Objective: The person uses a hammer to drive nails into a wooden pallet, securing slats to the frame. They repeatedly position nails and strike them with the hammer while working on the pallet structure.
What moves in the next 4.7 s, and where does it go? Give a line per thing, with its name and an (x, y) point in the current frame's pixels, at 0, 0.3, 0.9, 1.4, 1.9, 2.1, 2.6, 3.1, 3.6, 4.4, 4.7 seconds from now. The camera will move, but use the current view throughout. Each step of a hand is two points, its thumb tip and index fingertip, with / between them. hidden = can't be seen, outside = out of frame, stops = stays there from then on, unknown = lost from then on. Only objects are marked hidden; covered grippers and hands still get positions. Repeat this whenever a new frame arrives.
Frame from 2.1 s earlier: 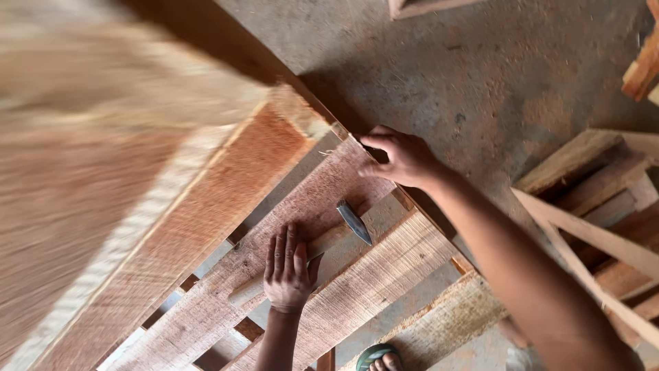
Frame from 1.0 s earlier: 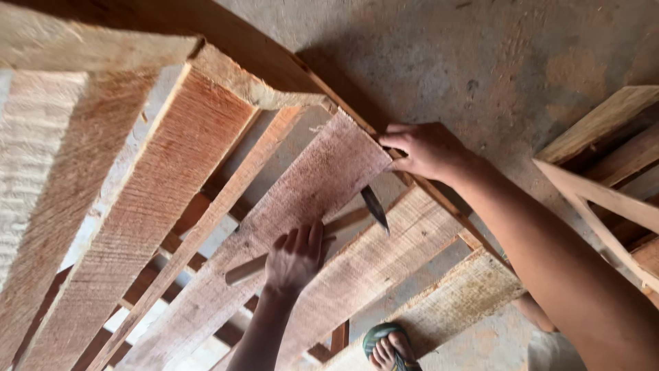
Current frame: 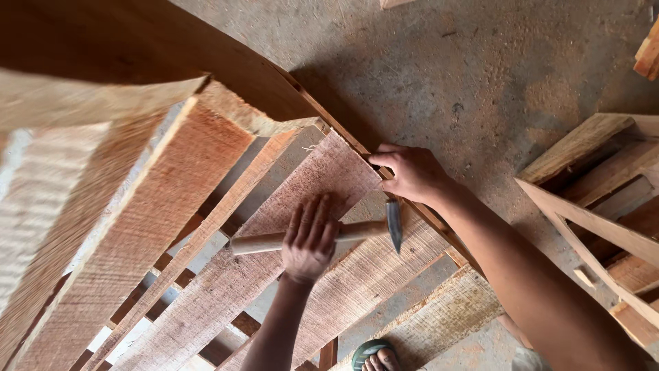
hammer with wooden handle: (348, 232) (346, 232) (349, 229) (340, 228) (350, 223) (347, 227) (346, 230) (339, 232) (345, 226) (327, 231) (343, 170)
reddish-brown wooden slat: (257, 247) (258, 252) (246, 260) (219, 293) (230, 281) (232, 275) (247, 262) (249, 252) (248, 257) (247, 260) (239, 266)
left hand: (337, 213)/(333, 211) (336, 217)/(331, 202) (334, 219)/(331, 202) (340, 211)/(335, 187) (335, 211)/(334, 190) (341, 213)/(333, 196) (340, 216)/(333, 200) (331, 224)/(324, 219) (348, 235)/(327, 229) (311, 224)/(308, 235) (325, 162)/(324, 169)

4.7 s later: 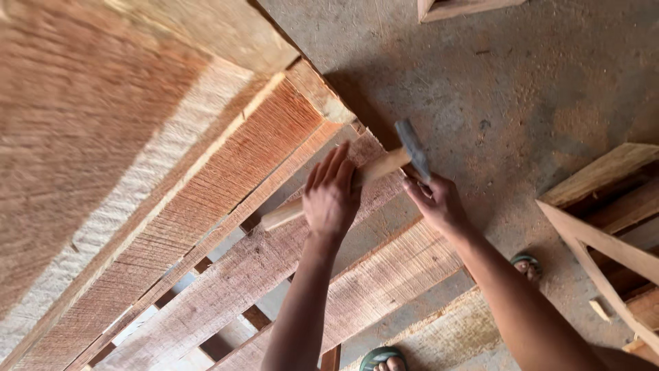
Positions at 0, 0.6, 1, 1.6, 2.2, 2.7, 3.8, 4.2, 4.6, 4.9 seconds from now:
hammer with wooden handle: (371, 171) (376, 157) (372, 154) (354, 132) (357, 134) (358, 133) (356, 176) (328, 225) (334, 217) (340, 212)
reddish-brown wooden slat: (257, 258) (257, 251) (263, 257) (263, 255) (252, 243) (249, 242) (277, 269) stops
bunch of small nails: (419, 183) (424, 189) (443, 174) (428, 167) hidden hidden hidden hidden hidden hidden
small metal nail: hidden hidden hidden hidden (391, 157) (392, 156) hidden hidden (377, 160) (379, 158)
left hand: (354, 161)/(351, 169) (373, 160)/(370, 141) (372, 167)/(363, 144) (366, 146)/(349, 128) (367, 153)/(352, 135) (368, 153)/(357, 133) (354, 178)/(337, 169) (329, 241)/(322, 212) (324, 245)/(316, 225) (326, 242)/(317, 219)
right hand: (403, 181)/(400, 171) (402, 180)/(398, 170) (442, 171)/(431, 164) (416, 160)/(419, 154) (395, 147)/(397, 145) (389, 149)/(391, 152) (384, 148)/(387, 149) (383, 150)/(385, 151) stops

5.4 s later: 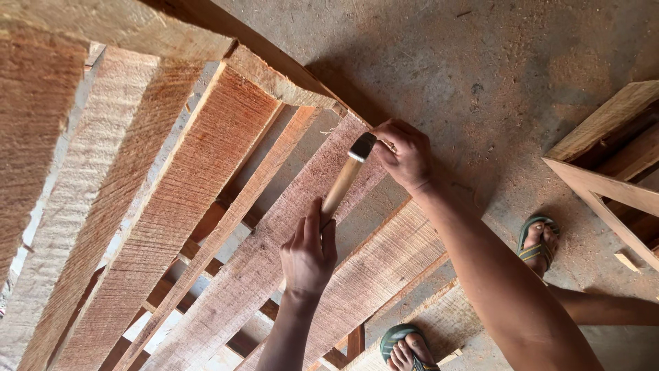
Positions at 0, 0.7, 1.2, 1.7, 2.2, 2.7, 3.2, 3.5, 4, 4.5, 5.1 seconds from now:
hammer with wooden handle: (343, 183) (343, 182) (331, 213) (335, 216) (367, 213) (369, 222) (372, 224) (361, 213) (331, 224) (326, 181) (299, 262)
left hand: (327, 219)/(316, 202) (329, 220)/(319, 203) (327, 247)/(313, 227) (326, 247)/(315, 227) (345, 229)/(347, 212) (337, 221)/(343, 207) (341, 223)/(345, 208) (335, 216)/(338, 201) (316, 240)/(309, 226) (315, 223)/(305, 206) (319, 227)/(308, 210)
right hand: (371, 135)/(372, 135) (368, 136)/(368, 134) (361, 136)/(368, 131) (382, 152)/(384, 136) (379, 154)/(384, 134) (380, 154)/(384, 136) (378, 153)/(383, 136) (377, 153)/(383, 153) (377, 155)/(383, 158) stops

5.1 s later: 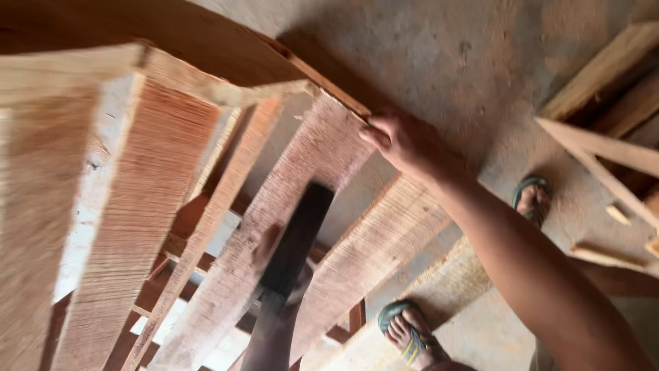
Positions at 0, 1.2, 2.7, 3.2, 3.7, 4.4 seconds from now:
hammer with wooden handle: (288, 253) (293, 176) (314, 152) (295, 190) (360, 266) (349, 283)
reddish-brown wooden slat: (257, 227) (257, 227) (257, 227) (257, 227) (257, 227) (252, 241)
left hand: (305, 215)/(293, 198) (294, 219)/(280, 203) (311, 191)/(300, 189) (302, 220)/(298, 232) (362, 290)/(350, 292) (309, 118)/(299, 137)
right hand: (362, 133)/(365, 138) (362, 139)/(368, 129) (368, 148)/(371, 144) (350, 139)/(359, 119) (346, 125)/(357, 107) (344, 122)/(351, 111)

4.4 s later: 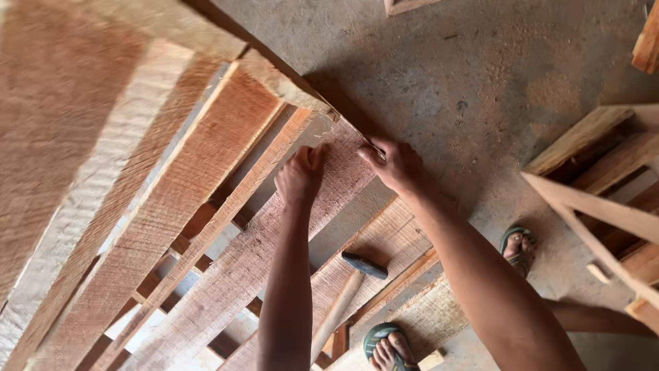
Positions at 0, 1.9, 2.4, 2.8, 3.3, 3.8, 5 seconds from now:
reddish-brown wooden slat: (255, 247) (263, 242) (239, 274) (254, 246) stops
bunch of small nails: hidden hidden hidden hidden (422, 231) (414, 244) hidden
left hand: (326, 142)/(314, 158) (270, 220)/(254, 209) (209, 273)/(184, 272) (213, 277)/(192, 277) (416, 251)/(401, 240) (405, 264)/(401, 267) (353, 281)/(339, 272)
right hand: (357, 149)/(362, 142) (377, 128)/(379, 129) unknown

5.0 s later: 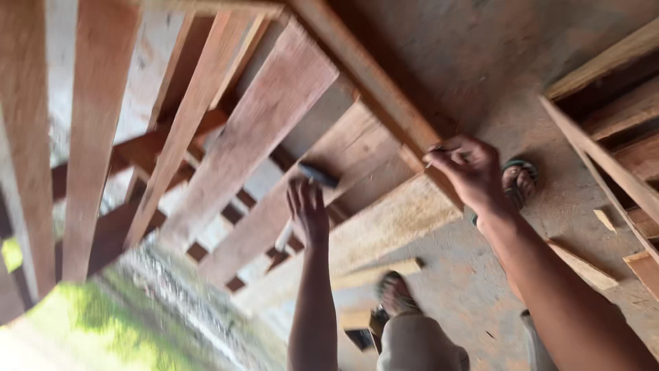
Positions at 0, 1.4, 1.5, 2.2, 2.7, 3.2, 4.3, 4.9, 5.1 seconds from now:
small metal nail: (437, 150) (384, 114) (383, 109) (384, 104) (365, 80) (374, 84) hidden hidden hidden
left hand: (318, 189)/(306, 179) (315, 178)/(298, 176) (315, 177)/(298, 176) (316, 180)/(298, 179) (316, 181)/(299, 180) (320, 187)/(303, 185) (334, 178)/(316, 174) stops
right hand: (431, 155)/(435, 151) (382, 117)/(382, 112) (383, 113)/(383, 108) (382, 107)/(388, 104) (369, 86)/(367, 88) (378, 91)/(374, 91) (352, 100)/(347, 107) (316, 138)/(315, 145) (320, 144)/(318, 147)

